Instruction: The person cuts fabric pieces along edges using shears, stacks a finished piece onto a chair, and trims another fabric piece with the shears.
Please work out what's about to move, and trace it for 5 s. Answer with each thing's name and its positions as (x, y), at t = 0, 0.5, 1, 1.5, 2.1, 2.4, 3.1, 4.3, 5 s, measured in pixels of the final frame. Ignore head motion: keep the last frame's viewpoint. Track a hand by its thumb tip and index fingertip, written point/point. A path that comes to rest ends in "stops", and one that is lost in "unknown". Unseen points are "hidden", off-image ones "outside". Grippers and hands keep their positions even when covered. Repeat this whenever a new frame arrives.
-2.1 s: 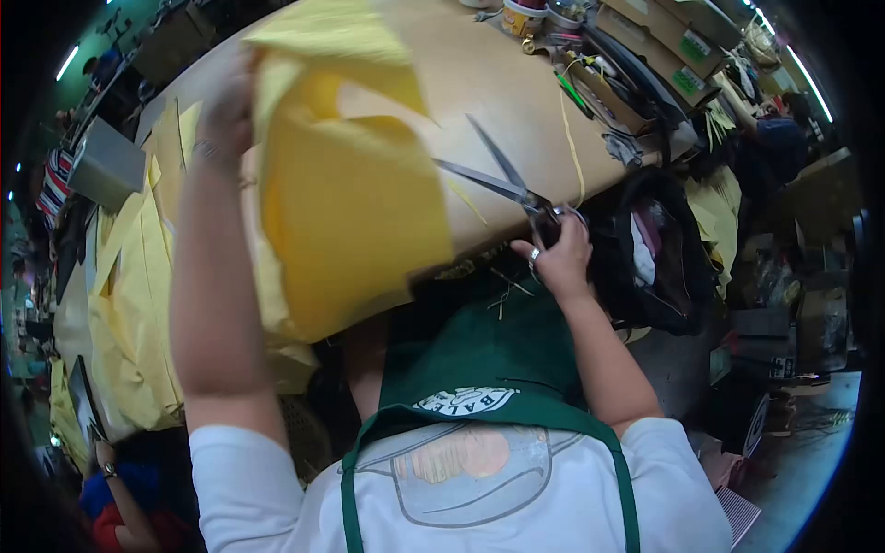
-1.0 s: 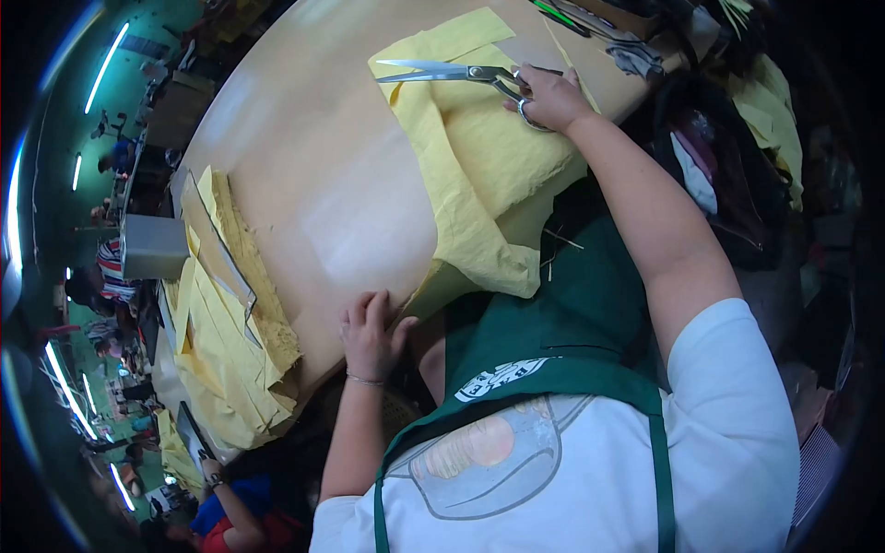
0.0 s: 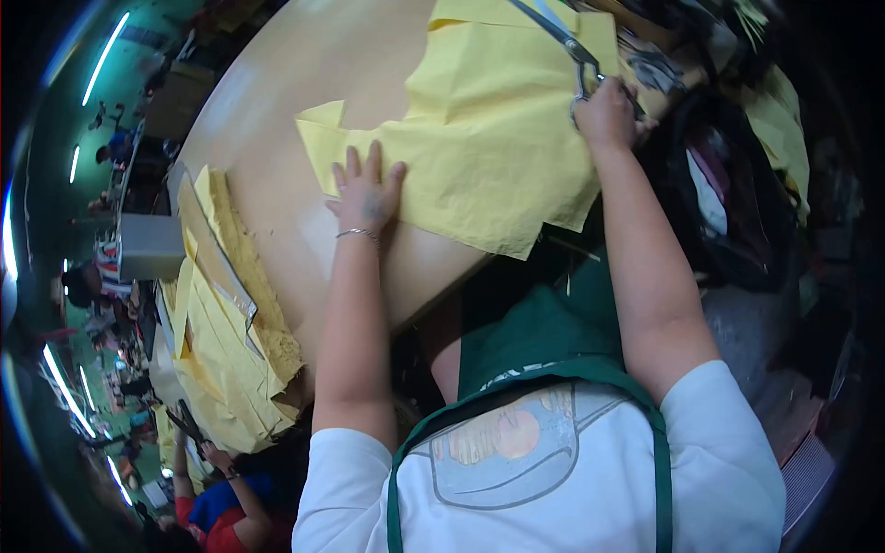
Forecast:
large metal shears: (575, 51) (571, 57) (481, 78) (543, 67) (507, 86) (503, 84) (546, 281) (489, 266) (459, 268)
yellow bag-shaped fabric piece: (491, 141) (492, 134) (433, 92) (420, 128) (432, 124) (419, 117) (396, 145) stops
left hand: (394, 162)/(369, 144) (326, 127)/(318, 136) (283, 112)/(256, 109) (405, 214)/(401, 195) (293, 145)/(282, 150) (253, 140)/(226, 152) (434, 274)/(418, 251) (398, 245)/(404, 241) (376, 233)/(369, 221)
right hand: (588, 98)/(605, 89) (594, 102)/(599, 72) (540, 108)/(530, 83) (556, 112)/(575, 104) (533, 119)/(534, 82) (527, 130)/(535, 96) (571, 317)/(581, 320) (521, 287)/(542, 313) (491, 268)/(512, 316)

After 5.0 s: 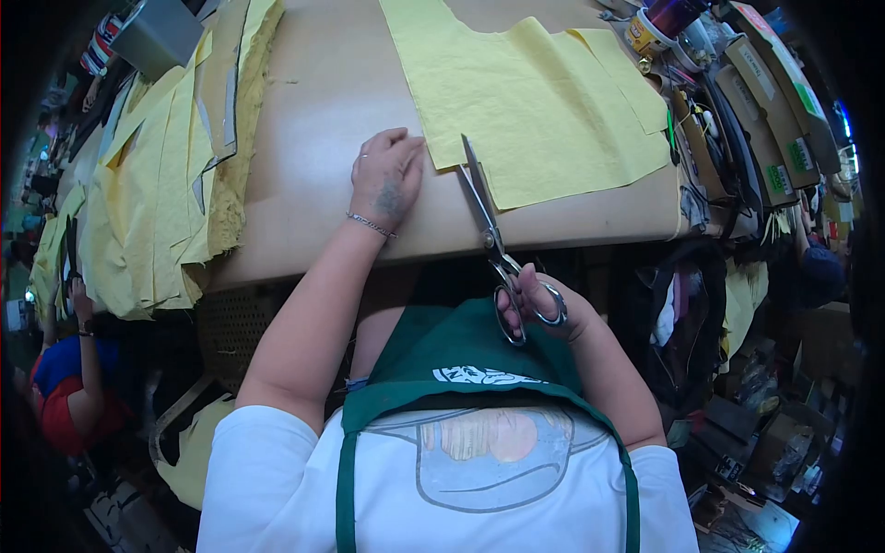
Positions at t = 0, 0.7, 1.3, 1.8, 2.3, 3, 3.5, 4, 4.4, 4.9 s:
large metal shears: (494, 245) (467, 233) (464, 230) (463, 228) (463, 230) (453, 208) (454, 204) (459, 206) (455, 199) (425, 163)
yellow bag-shaped fabric piece: (528, 108) (529, 107) (527, 108) (527, 107) (526, 109) (509, 107) (497, 104) (493, 104) (488, 103) (471, 94)
thin yellow fabric strip: hidden hidden hidden hidden hidden (427, 160) (426, 162) (425, 164) (423, 166) (410, 150)
left hand: (421, 162)/(421, 147) (436, 169)/(435, 174) (434, 171)/(434, 175) (436, 169)/(434, 175) (436, 168)/(433, 173) (438, 188)/(437, 197) (436, 190)/(435, 200) (435, 189)/(434, 199) (432, 190)/(433, 198) (427, 188)/(428, 198)
right hand: (535, 263)/(507, 313) (474, 268)/(483, 303) (466, 263)/(483, 298) (463, 267)/(480, 298) (459, 270)/(478, 300) (456, 242)/(477, 282) (457, 245)/(482, 276) (458, 248)/(488, 276) (455, 237)/(490, 269) (432, 182)/(462, 228)

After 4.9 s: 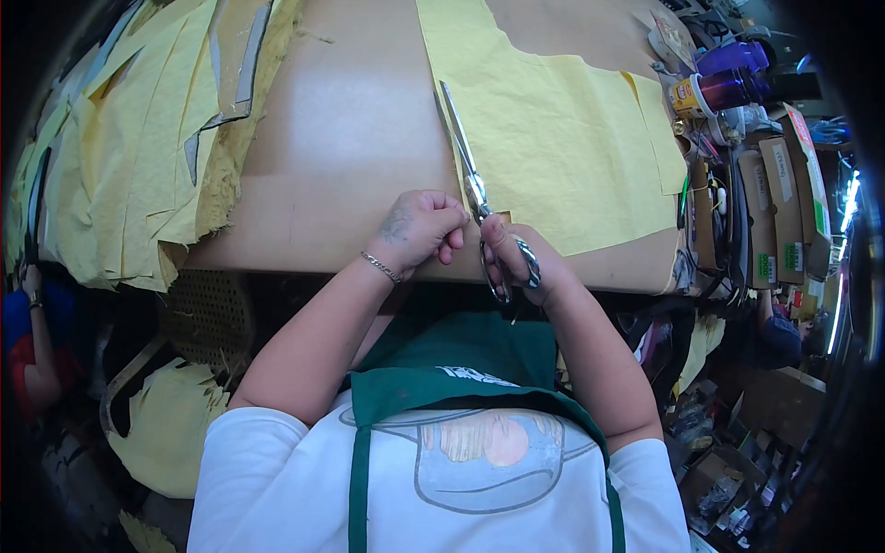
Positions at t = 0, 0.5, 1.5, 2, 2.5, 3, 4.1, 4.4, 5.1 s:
large metal shears: (474, 188) (469, 191) (471, 201) (473, 177) (475, 176) (475, 174) (455, 112) (454, 100) (447, 65)
yellow bag-shaped fabric piece: (553, 138) (550, 139) (556, 144) (561, 149) (560, 147) (556, 139) (561, 131) (561, 126) (563, 117)
thin yellow fabric strip: (458, 166) (455, 171) (446, 167) (450, 167) (450, 164) (448, 155) (445, 155) (444, 152) (442, 142)
left hand: (466, 213)/(465, 224) (466, 213)/(464, 224) (442, 209)/(443, 210) (443, 210)/(445, 215) (443, 209)/(446, 212) (449, 213)/(450, 217) stops
right hand: (482, 216)/(492, 263) (479, 217)/(488, 267) (480, 228)/(476, 284) (473, 194)/(475, 253) (467, 202)/(487, 256) (472, 198)/(490, 252) (452, 124)/(466, 192) (449, 109)/(467, 177) (450, 65)/(459, 135)

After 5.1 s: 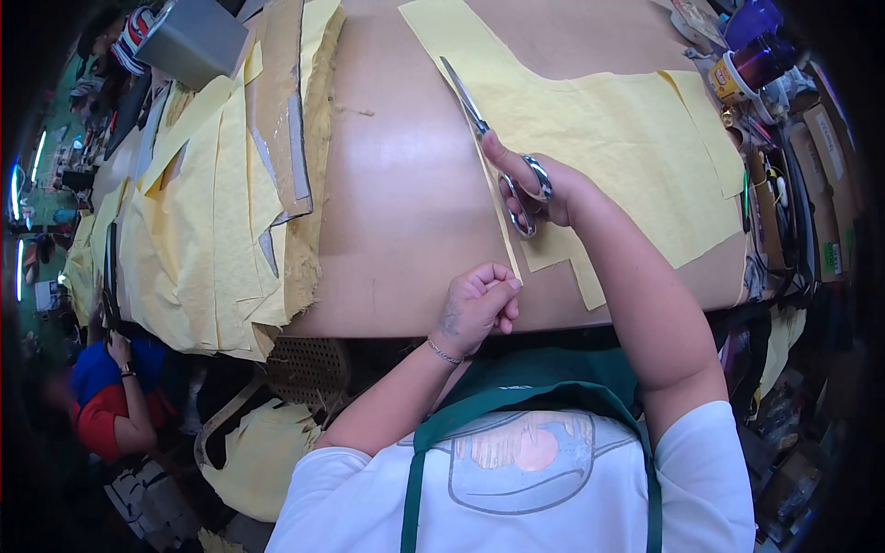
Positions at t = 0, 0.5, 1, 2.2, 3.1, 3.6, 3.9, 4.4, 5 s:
large metal shears: (484, 131) (480, 125) (479, 125) (460, 91) (447, 62) (442, 54) (434, 36) (435, 42) (426, 28)
yellow bag-shaped fabric piece: (608, 159) (608, 158) (609, 156) hidden (622, 148) (631, 150) (641, 146) stops
thin yellow fabric strip: (498, 207) (496, 206) (495, 204) hidden (484, 173) (480, 166) (478, 156) stops
right hand: (486, 134)/(513, 196) (476, 129)/(513, 183) (470, 130)/(511, 181) (448, 96)/(485, 140) (438, 61)/(472, 103) (433, 50)/(471, 90) (426, 30)/(461, 72) (425, 38)/(458, 74) (413, 22)/(447, 60)

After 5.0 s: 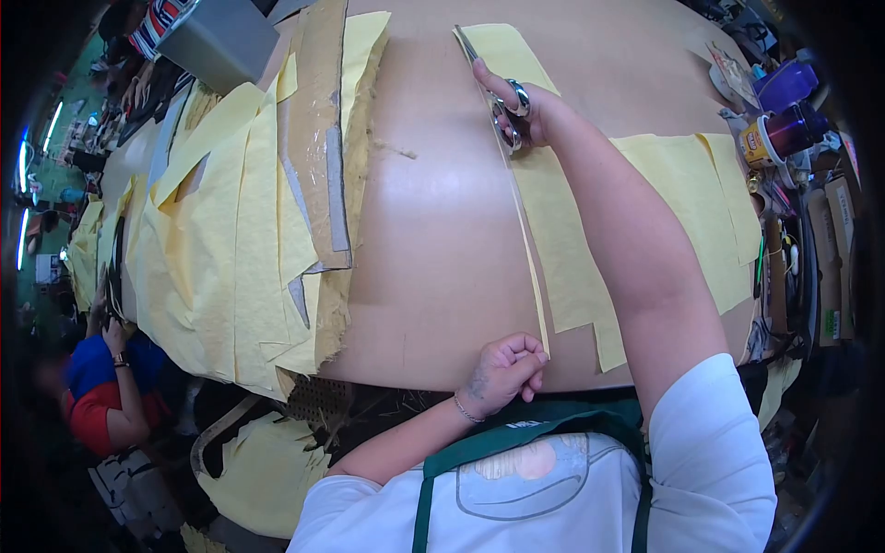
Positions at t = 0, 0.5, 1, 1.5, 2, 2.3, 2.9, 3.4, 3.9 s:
large metal shears: (484, 73) (479, 69) (505, 19) (726, 231) (706, 420) (689, 420) (675, 426) stops
yellow bag-shaped fabric piece: (669, 202) (669, 202) (594, 197) (594, 197) (608, 191) (579, 213) (516, 259) (534, 266) (532, 266)
thin yellow fabric strip: (523, 221) (520, 218) (535, 319) hidden hidden hidden hidden hidden hidden
left hand: (543, 353)/(544, 360) (543, 354)/(543, 360) (506, 395)/(500, 403) (377, 434)/(375, 431) (651, 268)/(631, 223) unknown
right hand: (473, 66)/(500, 110) (468, 64)/(494, 102) (499, 19)/(527, 64) (706, 284)/(727, 273) (677, 461)/(689, 456) (665, 458)/(676, 455) (655, 463)/(665, 457) (657, 466)/(663, 459) (665, 465)/(671, 460)

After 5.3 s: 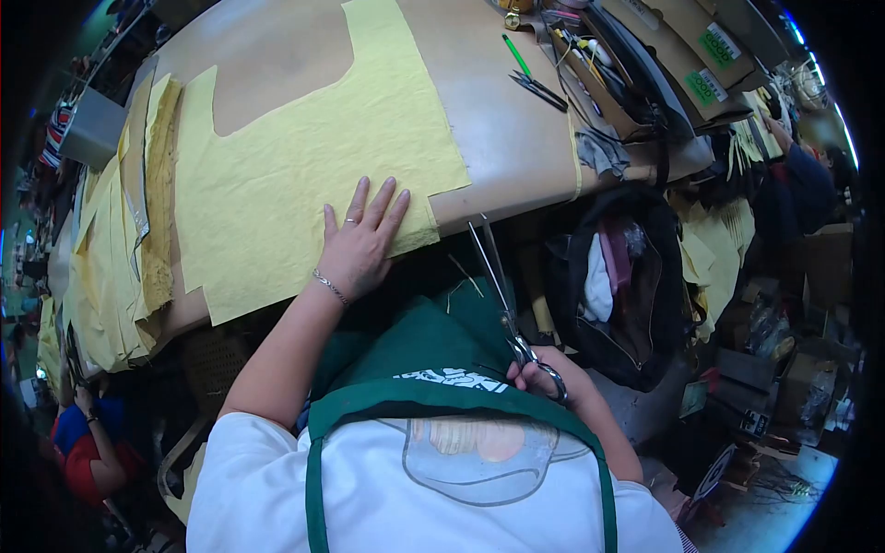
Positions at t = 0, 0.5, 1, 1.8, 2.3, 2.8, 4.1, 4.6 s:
large metal shears: (507, 324) (504, 291) (497, 266) (497, 266) (498, 271) (498, 262) (507, 254) (510, 267)
yellow bag-shaped fabric piece: (311, 187) (314, 196) (316, 201) (323, 204) (329, 213) (336, 223) (346, 250) (349, 251)
left hand: (392, 259)/(405, 199) (374, 265)/(417, 216) (376, 272)/(418, 225) (379, 282)/(422, 233) unknown
right hand: (520, 371)/(518, 379) (508, 336)/(511, 348) (499, 312)/(505, 327) (501, 309)/(504, 328) (493, 316)/(505, 334) (501, 303)/(502, 326) (505, 291)/(505, 317) (501, 303)/(509, 331)

